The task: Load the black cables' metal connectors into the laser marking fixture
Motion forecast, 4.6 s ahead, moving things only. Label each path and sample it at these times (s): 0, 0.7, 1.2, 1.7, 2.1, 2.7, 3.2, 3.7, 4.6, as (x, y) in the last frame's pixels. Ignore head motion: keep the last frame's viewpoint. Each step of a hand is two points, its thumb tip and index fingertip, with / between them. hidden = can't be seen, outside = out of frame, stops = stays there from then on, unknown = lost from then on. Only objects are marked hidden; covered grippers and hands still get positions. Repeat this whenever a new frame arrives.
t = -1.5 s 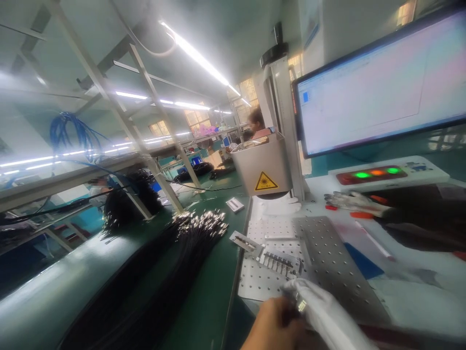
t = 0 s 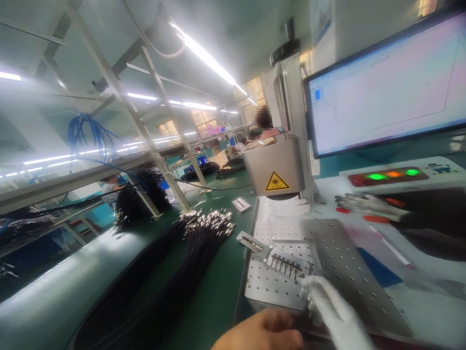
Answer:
bunch of black cables with metal connectors: (308, 309) (262, 262) (277, 269) (282, 269) (281, 269) (281, 268) (271, 257) (272, 261) (278, 265)
left hand: (299, 337)/(293, 339) (274, 277)/(267, 278) (287, 275)/(281, 288) (285, 278)/(281, 289) (284, 279)/(281, 289) (286, 282)/(281, 288) (279, 258)/(270, 269) (281, 266)/(273, 275) (281, 280)/(275, 284)
right hand: (309, 290)/(302, 279) (307, 278)/(300, 259) (308, 286)/(306, 274) (317, 287)/(300, 278) (312, 277)/(298, 272) (309, 273)/(298, 273) (313, 281)/(298, 275) (298, 271)/(300, 278) (316, 276)/(293, 269)

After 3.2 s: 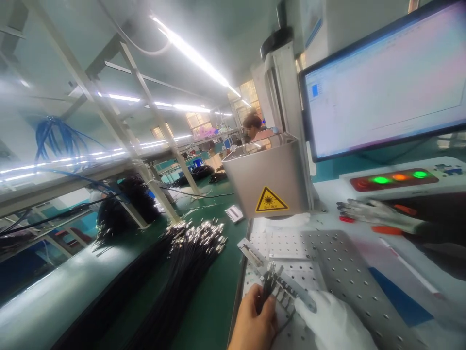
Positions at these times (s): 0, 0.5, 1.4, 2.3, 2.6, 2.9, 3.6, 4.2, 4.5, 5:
bunch of black cables with metal connectors: (267, 289) (269, 291) (277, 297) (267, 296) (271, 292) (279, 294) (275, 291) (275, 292) (275, 290) (274, 294)
left hand: (278, 291)/(267, 304) (280, 299)/(271, 311) (281, 317)/(274, 325) (265, 306)/(263, 309) (272, 303)/(269, 309) (272, 309)/(273, 311) (274, 304)/(271, 311) (278, 304)/(272, 310) (282, 303)/(276, 312) (281, 300)/(276, 309)
right hand: (319, 313)/(301, 302) (301, 299)/(303, 307) (323, 310)/(295, 298) (307, 301)/(294, 297) (302, 294)/(294, 288) (299, 295)/(292, 288) (298, 291)/(293, 284) (296, 292)/(294, 285) (296, 291)/(290, 286) (294, 291)/(288, 285)

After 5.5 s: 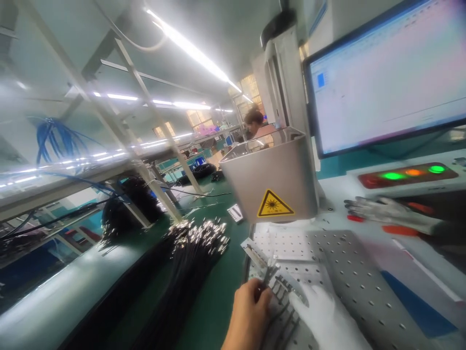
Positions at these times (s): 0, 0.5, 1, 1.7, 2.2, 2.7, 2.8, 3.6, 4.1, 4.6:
left hand: (268, 292)/(267, 300) (269, 295)/(271, 302) (269, 304)/(267, 314) (272, 303)/(267, 313) (275, 300)/(275, 311) (274, 302)/(274, 312) (268, 297)/(270, 305) (272, 293)/(269, 300) (271, 295)/(271, 300) (271, 297)/(272, 300)
right hand: (301, 290)/(296, 286) (302, 291)/(296, 287) (300, 292)/(297, 285) (295, 288)/(298, 294) (294, 292)/(297, 298) (295, 288)/(296, 292) (294, 287)/(296, 292) (295, 289)/(296, 296) (299, 296)/(284, 291) (299, 296)/(283, 290)

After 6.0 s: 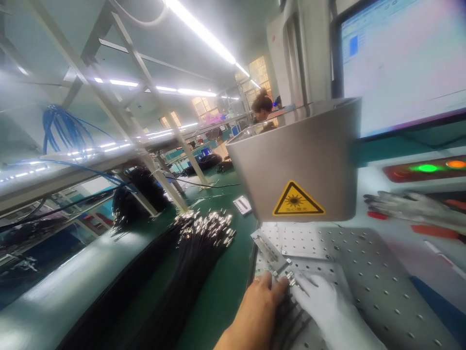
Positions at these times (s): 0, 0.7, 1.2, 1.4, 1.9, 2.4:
bunch of black cables with metal connectors: (287, 295) (299, 292) (302, 295) (303, 293) (290, 313) (296, 309)
left hand: (273, 302)/(286, 278) (306, 321)/(315, 303) (315, 329)/(318, 305) (316, 331)/(319, 307) (274, 294)/(290, 285) (283, 308)/(286, 315)
right hand: (306, 286)/(291, 281) (328, 290)/(300, 265) (327, 284)/(302, 264) (319, 270)/(300, 260) (313, 264)/(298, 258) (298, 273)/(300, 277)

